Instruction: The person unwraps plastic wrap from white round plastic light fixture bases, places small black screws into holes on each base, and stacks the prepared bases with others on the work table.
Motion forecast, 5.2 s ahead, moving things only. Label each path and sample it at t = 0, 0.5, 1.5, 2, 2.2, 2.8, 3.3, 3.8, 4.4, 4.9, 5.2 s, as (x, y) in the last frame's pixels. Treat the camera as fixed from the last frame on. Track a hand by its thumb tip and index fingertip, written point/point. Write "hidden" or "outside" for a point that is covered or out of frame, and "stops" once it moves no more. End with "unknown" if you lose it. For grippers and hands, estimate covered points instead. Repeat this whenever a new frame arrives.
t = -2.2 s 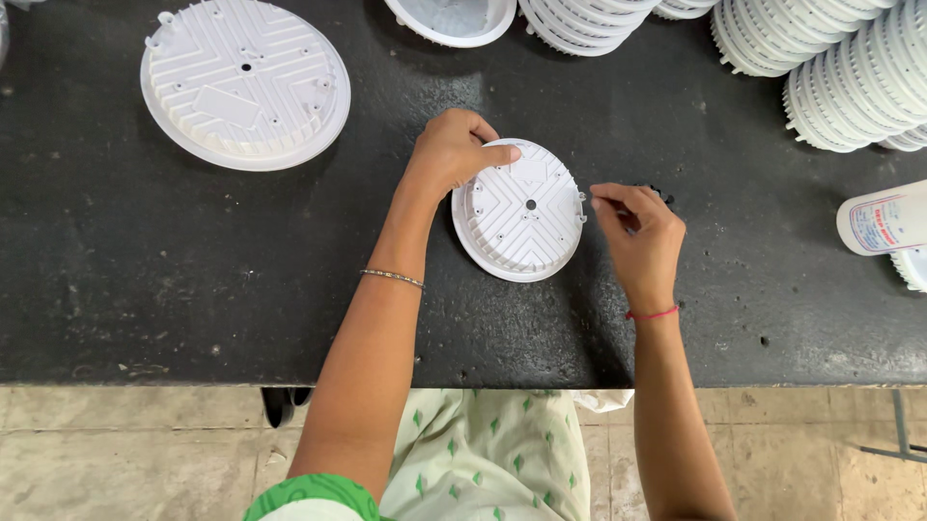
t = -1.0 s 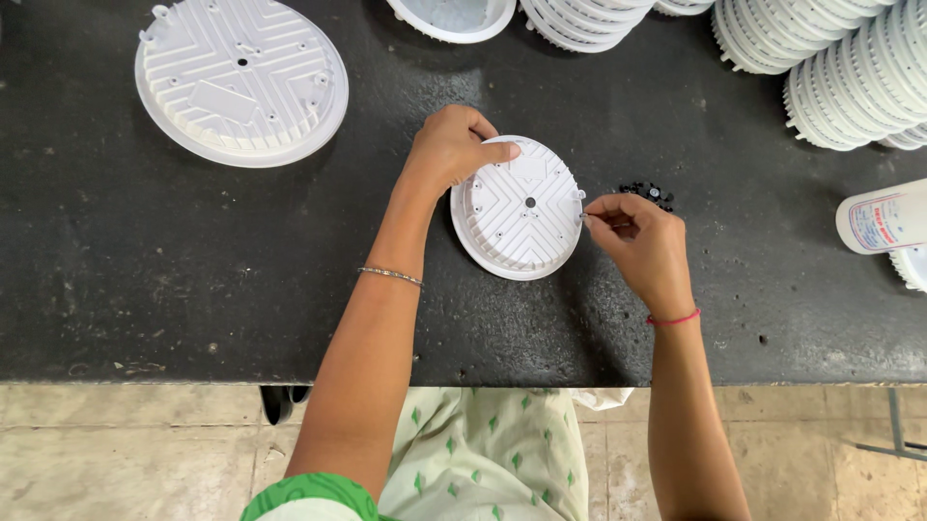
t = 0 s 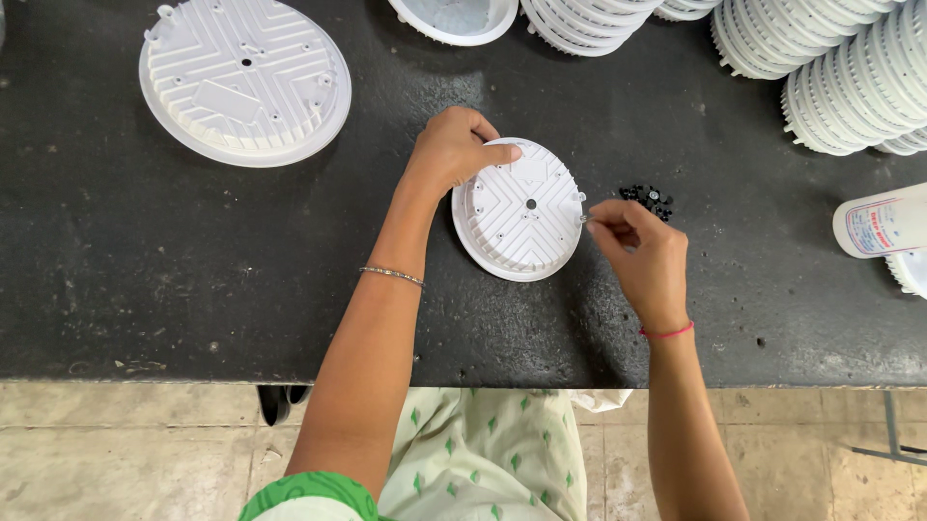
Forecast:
small metal screw: (585, 219) (589, 217) (584, 204) (486, 182) (482, 184) (480, 185) (487, 184) (479, 185) (483, 209) stops
right hand: (593, 224)/(597, 207) (600, 222)/(598, 210) (591, 210)/(595, 198) (496, 189)/(496, 176) (492, 193)/(492, 176) (488, 192)/(487, 179) (495, 189)/(493, 173) (488, 190)/(486, 175) (495, 213)/(491, 198) stops

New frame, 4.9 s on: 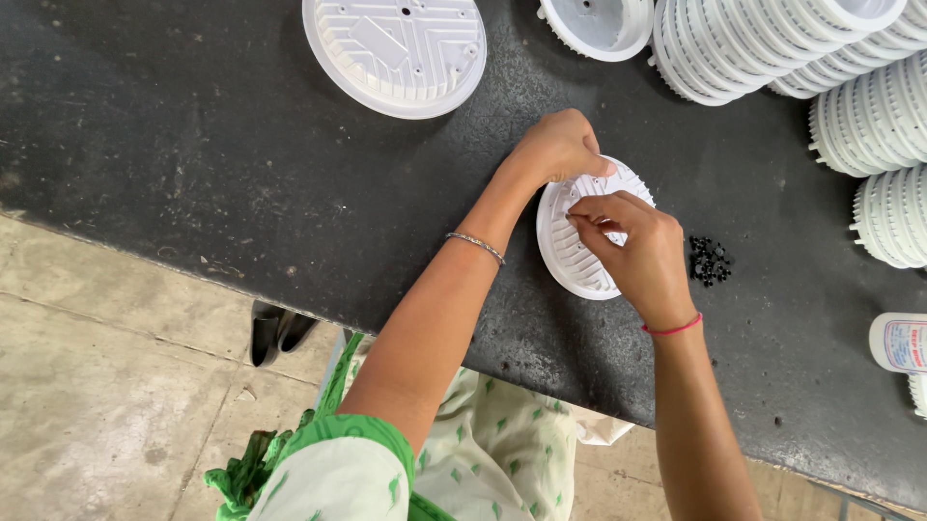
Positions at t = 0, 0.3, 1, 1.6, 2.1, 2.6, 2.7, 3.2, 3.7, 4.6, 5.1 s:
white round light fixture base: (597, 227) (596, 226) (594, 227) (596, 227) (594, 227) (595, 229) (596, 228) (605, 229) (641, 239) outside outside
small metal screw: (568, 216) (568, 216) (568, 217) (572, 217) hidden hidden hidden hidden (684, 324) (668, 321) (667, 321)
left hand: (607, 175)/(586, 164) (607, 175)/(585, 162) (605, 174)/(583, 164) (607, 175)/(585, 162) (602, 174)/(581, 166) (593, 173)/(577, 162) (591, 173)/(575, 162) (592, 160)/(575, 164) (622, 155)/(604, 162) (605, 40)/(617, 24) (605, 43)/(622, 26)
right hand: (576, 222)/(577, 205) (579, 221)/(581, 205) (582, 228)/(576, 218) (584, 220)/(582, 205) (571, 228)/(574, 211) (569, 228)/(574, 216) (572, 222)/(580, 211) (705, 300)/(698, 296) (693, 329)/(690, 324) (676, 324)/(674, 318) (676, 325)/(674, 318)

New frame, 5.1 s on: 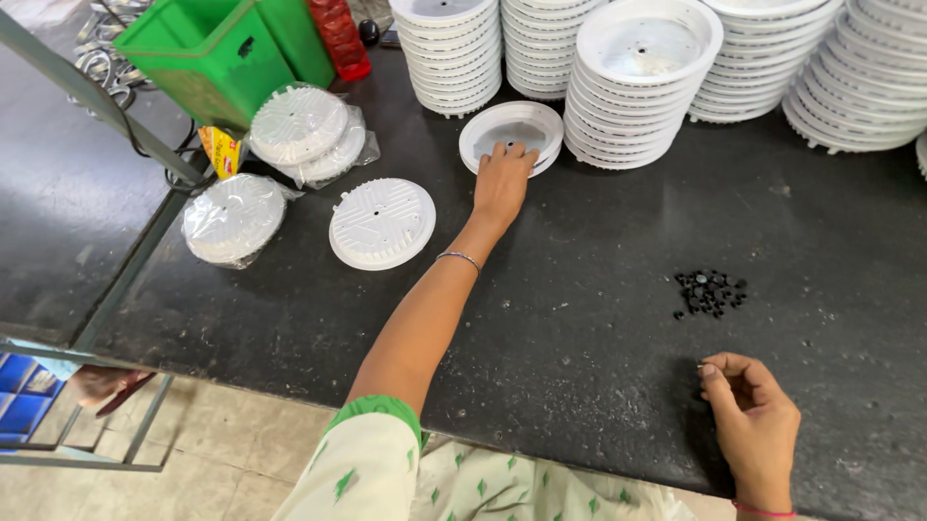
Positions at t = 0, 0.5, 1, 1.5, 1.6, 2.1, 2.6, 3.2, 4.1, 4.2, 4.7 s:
white round light fixture base: (511, 137) (508, 138) (498, 131) (491, 156) stops
white round light fixture base: (382, 221) (382, 221) (382, 221) (382, 221) (384, 220) (354, 251) (545, 265) (559, 311) stops
left hand: (532, 167)/(539, 151) (531, 174)/(539, 156) (532, 165)/(529, 128) (361, 205)/(309, 203) (362, 216)/(322, 218) (298, 232)/(319, 234) (504, 205)/(518, 210) (548, 245)/(534, 264) (551, 249)/(544, 260) (551, 249)/(544, 259) (555, 244)/(546, 252)
right hand: (710, 368)/(710, 362) (708, 368)/(708, 363) (715, 360)/(716, 359) (712, 368)/(714, 369) (711, 368)/(714, 370) (702, 368)/(706, 371) (709, 367)/(709, 365) (715, 349)/(717, 344) (748, 329)/(742, 313) (747, 326)/(743, 313) (739, 315)/(748, 310)

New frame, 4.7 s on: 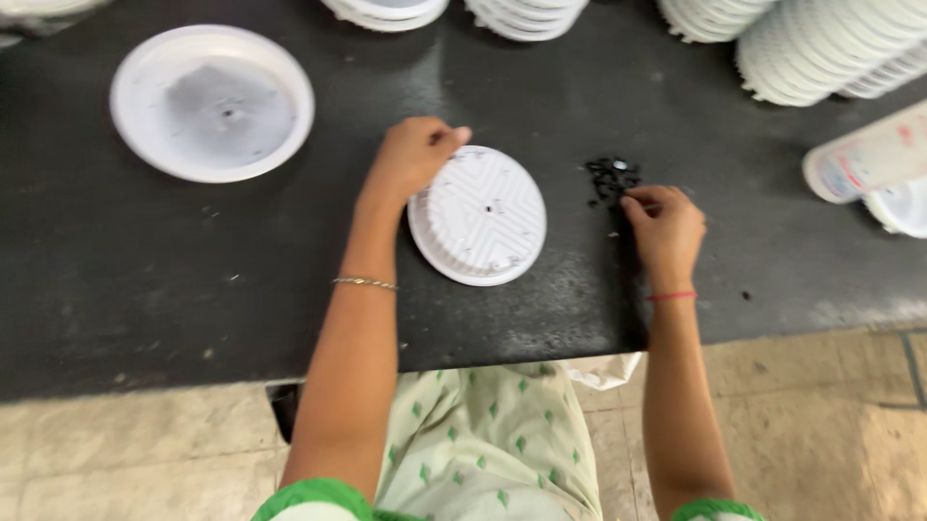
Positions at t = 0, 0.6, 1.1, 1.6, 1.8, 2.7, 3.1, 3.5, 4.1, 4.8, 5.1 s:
small black plug: hidden (616, 209) (616, 207) (495, 205) stops
left hand: (466, 134)/(450, 144) (463, 132)/(447, 151) (465, 132)/(447, 152) (477, 127)/(453, 155) (479, 126)/(456, 153) (475, 126)/(456, 148) (472, 124)/(457, 150) (464, 106)/(455, 149) (458, 111)/(446, 148) (452, 126)/(441, 144) (446, 126)/(439, 143)
right hand: (628, 198)/(635, 192) (635, 213)/(638, 202) (625, 209)/(630, 197) (504, 211)/(498, 194) (498, 213)/(490, 196) (506, 199)/(495, 127) (500, 218)/(478, 124) (492, 215)/(471, 131) (500, 192)/(497, 120) (521, 239)/(492, 216) (478, 292)/(462, 257)

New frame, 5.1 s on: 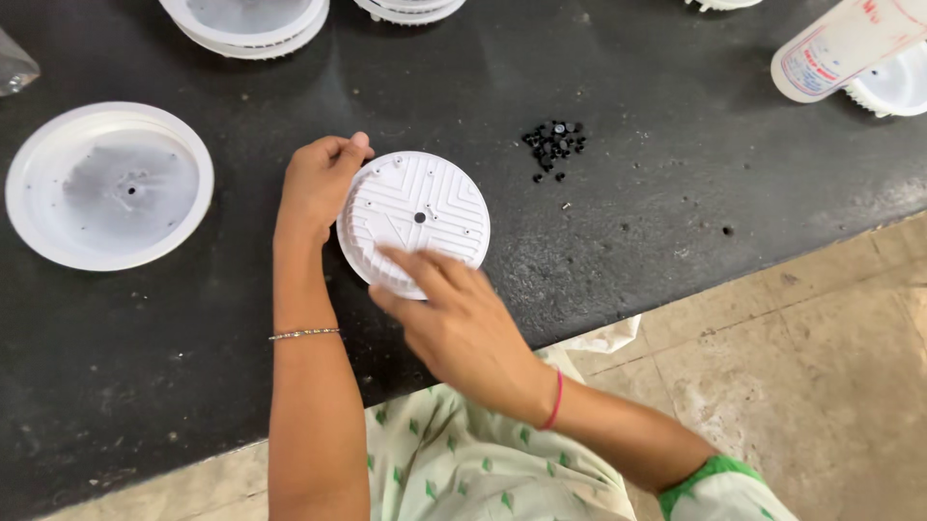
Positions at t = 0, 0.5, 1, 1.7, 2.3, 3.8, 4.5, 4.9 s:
white round light fixture base: (414, 224) (414, 225) (418, 222) (425, 219) (427, 218) (432, 195) stops
small metal screw: (565, 205) (568, 203) (528, 225) (465, 259) (463, 262) (483, 222) (485, 232) (480, 235)
left hand: (364, 138)/(366, 156) (366, 139)/(369, 156) (373, 137)/(368, 156) (386, 138)/(377, 156) (389, 139)/(379, 154) (399, 141)/(381, 136) (415, 161)/(389, 149) (417, 159)/(390, 147)
right hand: (424, 311)/(397, 279) (569, 208)/(578, 199) (564, 207)/(570, 200) (474, 262)/(472, 250) (473, 264)/(469, 252) (490, 224)/(490, 214) (495, 232)/(494, 222) (490, 239)/(489, 226)

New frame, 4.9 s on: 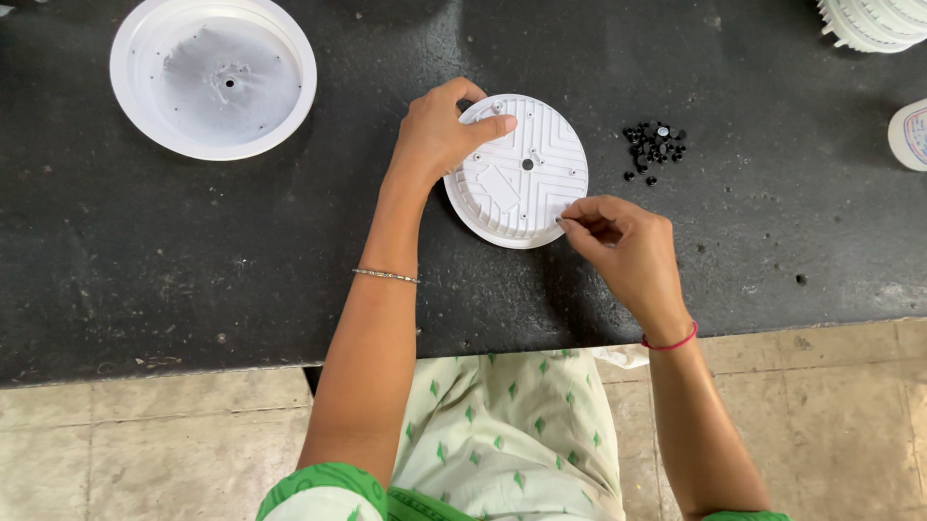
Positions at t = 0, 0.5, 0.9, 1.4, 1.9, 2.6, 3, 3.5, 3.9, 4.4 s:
white round light fixture base: (516, 171) (516, 172) (516, 170) (519, 171) (516, 193) (521, 192) stops
small metal screw: (559, 219) (558, 219) (567, 218) hidden hidden (512, 121) (519, 123) (519, 120) (511, 119) (500, 120)
left hand: (512, 125)/(484, 106) (512, 126)/(485, 107) (512, 125)/(486, 106) (487, 92)/(477, 114) (485, 121)/(494, 117) (491, 119)/(497, 115) stops
right hand: (569, 225)/(570, 212) (566, 223)/(568, 211) (571, 230)/(574, 210) (564, 222)/(570, 211) (562, 168)/(563, 157) (521, 123)/(520, 111) (525, 126)/(525, 109) (525, 124)/(524, 107) (520, 126)/(521, 112) (510, 126)/(511, 115)

